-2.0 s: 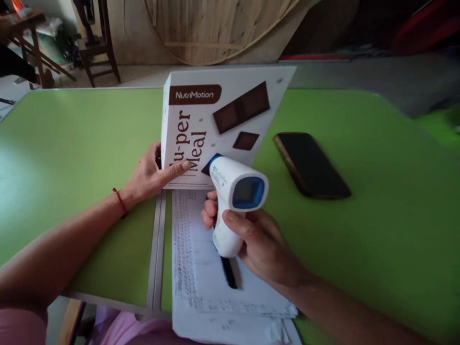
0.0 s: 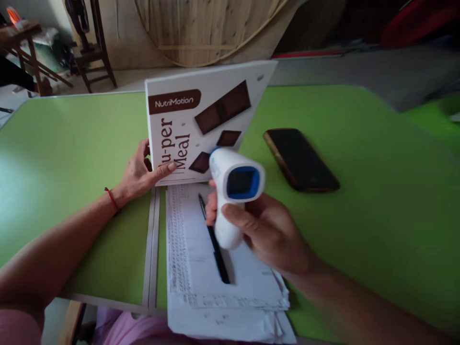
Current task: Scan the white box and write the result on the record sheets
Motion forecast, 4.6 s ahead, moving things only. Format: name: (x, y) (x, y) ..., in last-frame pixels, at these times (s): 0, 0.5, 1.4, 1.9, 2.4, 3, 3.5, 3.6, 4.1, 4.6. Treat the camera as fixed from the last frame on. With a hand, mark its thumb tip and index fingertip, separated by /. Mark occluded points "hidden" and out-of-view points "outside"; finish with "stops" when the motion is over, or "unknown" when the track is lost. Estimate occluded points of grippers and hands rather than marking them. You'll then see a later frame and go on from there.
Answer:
white NutriMotion meal box: (203, 121) (196, 114) (214, 120) stops
white and blue handheld scanner (infrared thermometer): (234, 189) (251, 178) (230, 185) stops
black pen: (214, 241) (214, 241) (221, 232) (260, 210) (252, 225) (248, 224) (253, 223) stops
left hand: (178, 165)/(162, 144) (170, 162)/(158, 139) (183, 189)/(158, 141) (180, 196)/(158, 138) stops
right hand: (220, 204)/(216, 208) (239, 186)/(262, 193) (214, 204)/(202, 202) (207, 198)/(197, 199) (196, 204)/(192, 207) (195, 204)/(192, 208) (197, 204)/(195, 208) stops

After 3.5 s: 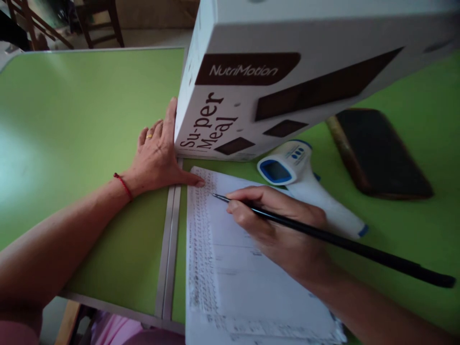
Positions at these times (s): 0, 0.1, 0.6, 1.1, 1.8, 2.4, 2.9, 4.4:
white NutriMotion meal box: (287, 73) (287, 73) (287, 73) (287, 73) (287, 73) (287, 73) (287, 73) (278, 78)
white and blue handheld scanner (infrared thermometer): (302, 179) (302, 179) (302, 179) (302, 179) (302, 179) (302, 179) (302, 179) (358, 202)
black pen: (327, 237) (325, 238) (328, 239) (329, 239) (335, 237) (338, 239) (329, 236) (249, 236)
left hand: (202, 187)/(181, 116) (202, 186)/(181, 116) (203, 187)/(182, 120) (203, 188)/(188, 119) (202, 187)/(185, 122) (201, 186)/(183, 122) (200, 185)/(183, 122) (219, 136)/(201, 128)
right hand: (231, 199)/(227, 204) (231, 199)/(227, 204) (232, 201)/(228, 206) (231, 199)/(230, 206) (236, 198)/(235, 206) (240, 200)/(237, 208) (236, 200)/(232, 205) (320, 213)/(287, 214)

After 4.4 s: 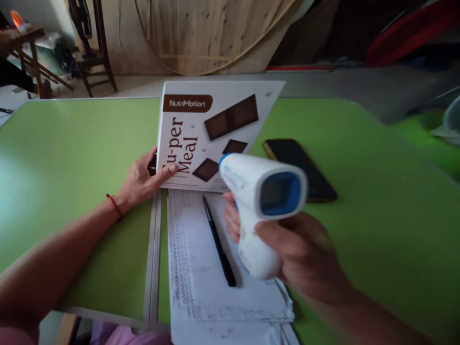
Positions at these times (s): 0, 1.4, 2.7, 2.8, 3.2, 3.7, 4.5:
white NutriMotion meal box: (213, 132) (215, 132) (215, 133) (218, 132) (227, 135) stops
white and blue handheld scanner (infrared thermometer): (259, 206) (226, 204) (258, 194) (250, 197) (246, 199) stops
black pen: (219, 242) (219, 242) (219, 242) (219, 242) (219, 242) (245, 264) (250, 235)
left hand: (181, 167)/(174, 160) (182, 171)/(170, 158) (175, 176)/(167, 150) (176, 179)/(167, 150) (184, 199)/(168, 152) (185, 205)/(170, 156) (184, 203)/(172, 157)
right hand: (239, 213)/(230, 218) (212, 214)/(218, 229) (239, 206)/(274, 214) (237, 208)/(266, 216) (213, 218)/(219, 217) (202, 230)/(201, 224) (199, 214)/(196, 215)

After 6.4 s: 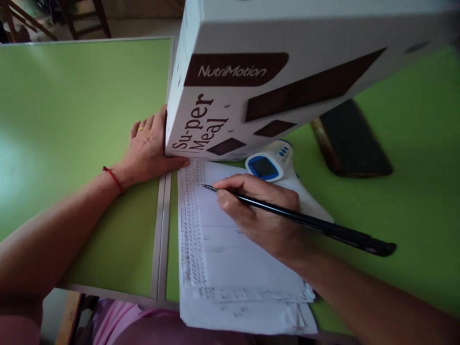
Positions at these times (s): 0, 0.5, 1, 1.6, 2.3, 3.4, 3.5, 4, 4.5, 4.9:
white NutriMotion meal box: (279, 72) (279, 72) (279, 72) (279, 72) (279, 72) (243, 60) (245, 86) (255, 91) (256, 85) (257, 85)
white and blue handheld scanner (infrared thermometer): (282, 171) (282, 171) (282, 171) (282, 171) (282, 171) (305, 201) (308, 205) (270, 195) (277, 193) (282, 193)
black pen: (297, 217) (300, 217) (302, 216) (299, 216) (274, 237) (226, 241) stops
left hand: (183, 163)/(175, 122) (183, 163)/(175, 124) (184, 164)/(176, 124) (184, 164)/(177, 122) (185, 161)/(178, 117) (209, 132)/(181, 116) (210, 141)/(182, 121) (214, 145)/(182, 122) stops
right hand: (220, 187)/(213, 191) (222, 188)/(218, 194) (224, 187)/(218, 191) (222, 187)/(217, 190) (232, 192)/(216, 193) unknown

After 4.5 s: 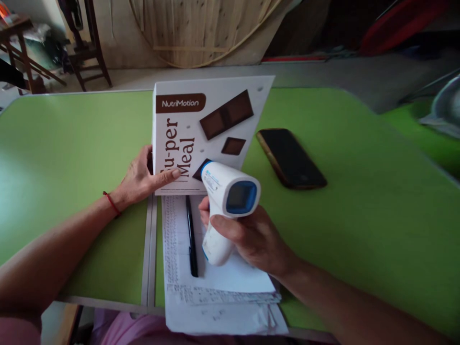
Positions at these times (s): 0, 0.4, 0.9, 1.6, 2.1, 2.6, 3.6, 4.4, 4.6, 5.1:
white NutriMotion meal box: (208, 132) (209, 132) (208, 132) (205, 126) (202, 121) stops
white and blue handheld scanner (infrared thermometer): (226, 203) (227, 202) (225, 203) (229, 198) (235, 187) (243, 182) (239, 188) stops
black pen: (191, 237) (191, 237) (191, 237) (191, 237) (191, 237) (191, 237) (245, 221) (227, 221) stops
left hand: (184, 172)/(166, 153) (184, 172)/(166, 153) (184, 174)/(167, 153) (175, 166)/(160, 142) (175, 170)/(156, 140) (179, 195)/(155, 144) (179, 193)/(152, 143) (180, 198)/(156, 143) stops
right hand: (204, 214)/(202, 215) (203, 214)/(204, 214) (200, 216)/(207, 219) (205, 211)/(221, 216) (220, 195)/(250, 203) (230, 191)/(251, 195) (201, 209)/(200, 210) (189, 207)/(195, 212) stops

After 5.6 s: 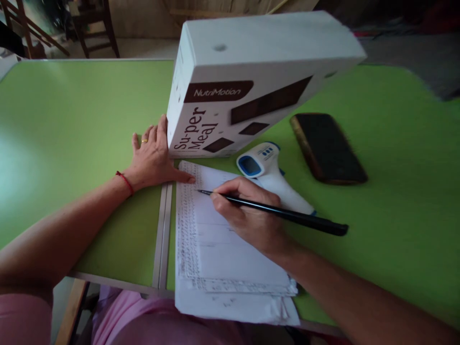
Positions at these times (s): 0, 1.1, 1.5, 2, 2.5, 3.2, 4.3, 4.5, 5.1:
white NutriMotion meal box: (247, 84) (247, 84) (247, 84) (247, 84) (247, 84) (216, 62) (239, 102) (239, 100) (238, 95)
white and blue handheld scanner (infrared thermometer): (270, 175) (270, 175) (270, 175) (270, 175) (270, 175) (270, 175) (359, 136) (275, 184) (244, 181)
black pen: (272, 210) (277, 211) (279, 210) (275, 210) (252, 212) (249, 225) (221, 230) stops
left hand: (194, 183)/(169, 122) (193, 182)/(170, 123) (193, 183)/(171, 122) (194, 183)/(170, 120) (190, 176)/(167, 121) (188, 127)/(169, 118) (203, 144)/(185, 129) (202, 143)/(187, 129) (200, 142)/(185, 133)
right hand: (211, 191)/(219, 200) (214, 190)/(222, 200) (215, 191)/(221, 199) (214, 191)/(220, 199) (211, 190)/(207, 184) (217, 201)/(222, 195) (296, 162)/(304, 162) (252, 197)/(255, 195) (226, 193)/(215, 185)

